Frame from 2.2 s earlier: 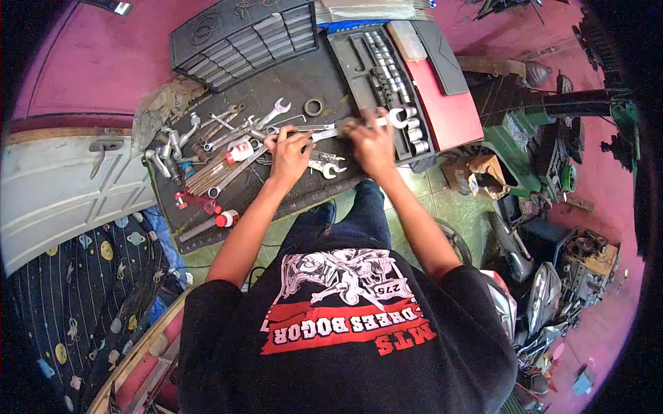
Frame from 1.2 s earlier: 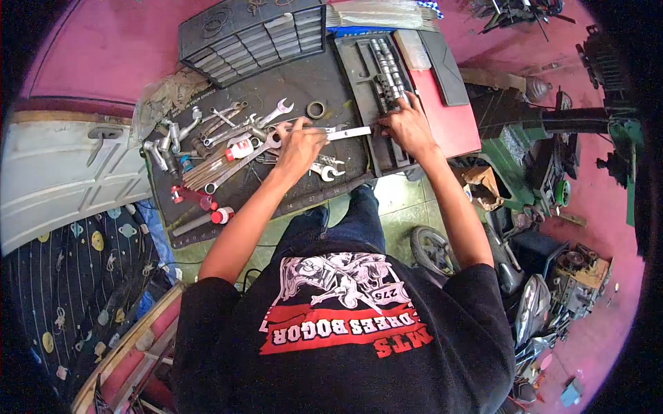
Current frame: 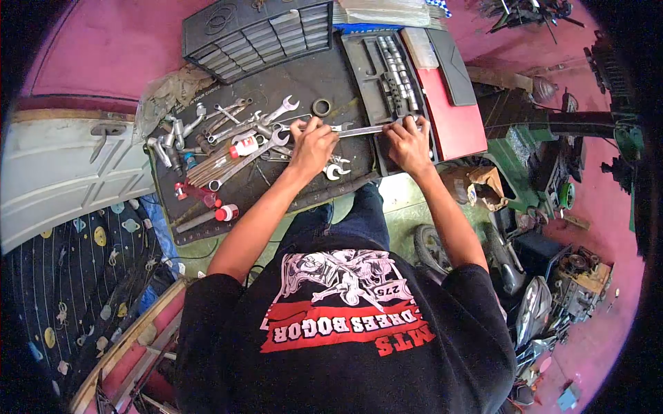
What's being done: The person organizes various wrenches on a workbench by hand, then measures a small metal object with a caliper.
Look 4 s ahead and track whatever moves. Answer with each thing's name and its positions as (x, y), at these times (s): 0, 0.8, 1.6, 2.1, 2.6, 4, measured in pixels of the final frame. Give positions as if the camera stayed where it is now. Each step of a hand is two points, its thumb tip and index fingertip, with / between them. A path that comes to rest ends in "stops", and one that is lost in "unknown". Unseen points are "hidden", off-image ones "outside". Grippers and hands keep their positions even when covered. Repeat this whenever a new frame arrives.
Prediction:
small brown scouring pad: (395, 126) (399, 129) (383, 128) (383, 130) (315, 140) (310, 145)
left hand: (334, 144)/(336, 139) (337, 144)/(337, 141) (310, 151)/(314, 144) (299, 154)/(304, 148) stops
right hand: (393, 148)/(386, 129) (408, 140)/(404, 128) (398, 139)/(387, 127) (398, 138)/(386, 125) (327, 147)/(319, 138) (321, 148)/(316, 143)

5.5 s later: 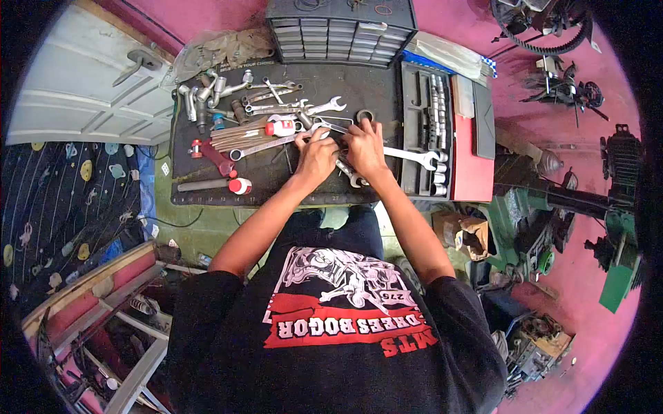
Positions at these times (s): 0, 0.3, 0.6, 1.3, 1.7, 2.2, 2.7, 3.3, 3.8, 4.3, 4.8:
small brown scouring pad: (345, 144) (346, 147) (343, 145) (343, 142) (346, 140) (354, 140) (365, 107) (366, 95) (367, 91) (368, 94) (365, 147)
left hand: (334, 153)/(336, 153) (335, 153)/(336, 152) (334, 153)/(334, 153) (335, 153)/(336, 153) (335, 153)/(338, 152) (342, 145)/(349, 131) (358, 109)/(362, 105) (357, 99)/(361, 92) (357, 98)/(360, 91) (359, 100)/(364, 93) (358, 158)/(362, 152)
right hand: (350, 149)/(345, 142) (354, 156)/(350, 150) (352, 148)/(347, 142) (351, 144)/(347, 137) (348, 139)/(354, 131) (355, 150)/(360, 133) (377, 117)/(375, 109) (376, 102)/(377, 96) (373, 101)/(375, 94) (375, 104)/(374, 95) (374, 162)/(372, 150)

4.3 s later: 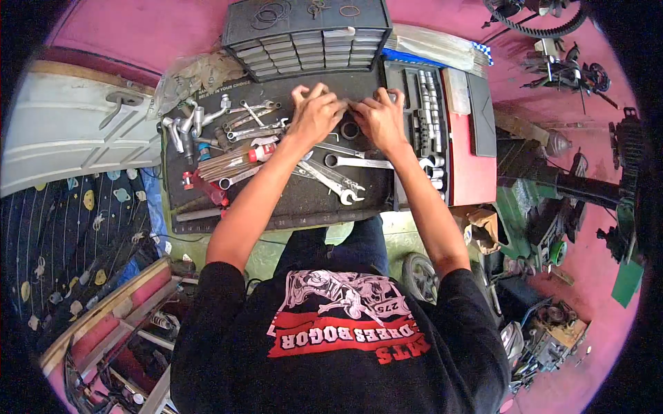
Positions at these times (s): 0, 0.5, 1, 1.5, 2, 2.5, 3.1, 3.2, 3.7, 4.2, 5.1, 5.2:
small brown scouring pad: (348, 106) (351, 163) (336, 163) (331, 163) (331, 162) (328, 159) (328, 160) (327, 162) (332, 169) (332, 164) (351, 165) (345, 164)
left hand: (340, 113)/(344, 105) (346, 176)/(349, 169) (325, 175)/(329, 170) (322, 173)/(324, 169) (323, 173)/(324, 170) (320, 173)/(321, 170) (319, 172)/(324, 170) (320, 173)/(323, 170) (320, 173)/(324, 167) (320, 171)/(324, 168) (332, 170)/(335, 165) (331, 169)/(335, 164)
right hand: (358, 116)/(355, 106) (362, 178)/(359, 166) (345, 171)/(339, 161) (339, 170)/(339, 166) (337, 171)/(339, 166) (332, 162)/(333, 158) (336, 161)/(336, 160) (335, 161)/(334, 160) (337, 174)/(336, 170) (336, 168)/(333, 160) (359, 172)/(352, 165) (354, 171)/(347, 164)

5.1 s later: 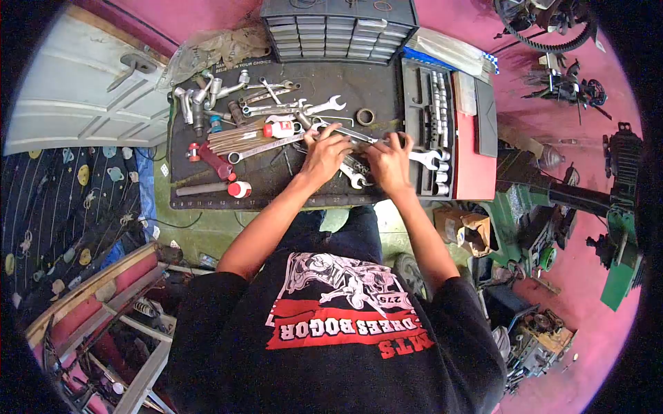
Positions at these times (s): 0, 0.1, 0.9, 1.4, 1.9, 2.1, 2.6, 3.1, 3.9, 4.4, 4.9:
small brown scouring pad: (365, 149) (360, 148) (358, 144) (360, 146) (365, 146) (359, 147) (357, 146) (367, 147) (367, 150) (356, 145) (422, 158)
right hand: (373, 157)/(366, 150) (368, 156)/(362, 148) (368, 149)/(361, 142) (372, 153)/(362, 144) (372, 153)/(363, 145) (371, 153)/(360, 145) (367, 152)/(358, 146) (377, 155)/(367, 145) (377, 156)/(366, 147) (364, 152)/(356, 144) (430, 169)/(423, 157)

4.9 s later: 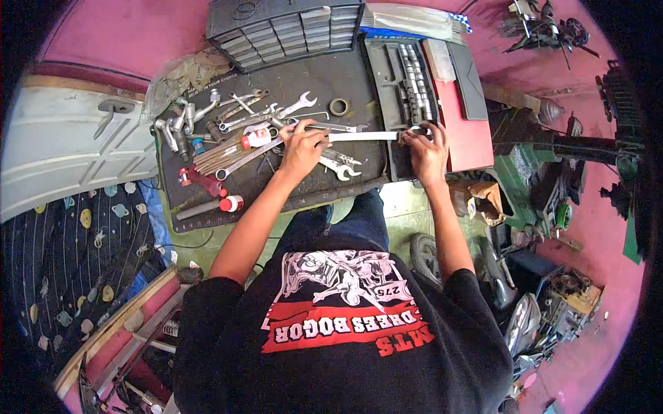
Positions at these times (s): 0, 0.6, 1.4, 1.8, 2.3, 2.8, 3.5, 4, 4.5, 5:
large silver combination wrench: (371, 136) (372, 135) (377, 134) (373, 135) (374, 135) (377, 134) (371, 134) (373, 136) (372, 133) (425, 113)
small brown scouring pad: (405, 137) (364, 134) (408, 132) (386, 134) (339, 138) (410, 138) (360, 116) (366, 116) stops
left hand: (328, 144)/(329, 134) (326, 145)/(328, 138) (328, 144)/(330, 134) (329, 145)/(329, 137) (325, 144)/(328, 136) (327, 144)/(328, 141) (319, 147)/(321, 142) (323, 146)/(323, 139) (347, 127)/(355, 117) (401, 101)/(415, 93)
right hand: (415, 146)/(405, 135) (375, 149)/(364, 135) (417, 143)/(409, 128) (401, 145)/(388, 132) (349, 145)/(339, 137) (421, 149)/(411, 137) (339, 143)/(333, 133) (338, 146)/(335, 140) (373, 130)/(363, 119) (426, 109)/(429, 91)

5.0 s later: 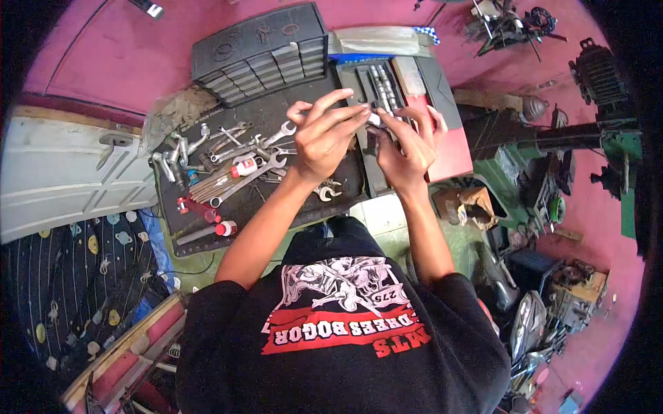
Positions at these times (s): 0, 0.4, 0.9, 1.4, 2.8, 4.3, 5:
large silver combination wrench: (379, 132) (323, 88) (154, 95) (86, 21) hidden outside outside
left hand: (357, 125)/(367, 117) (304, 90)/(309, 80) (134, 59)/(132, 43) unknown
right hand: (382, 129)/(379, 113) (332, 81)/(313, 60) (158, 41)/(140, 31) unknown

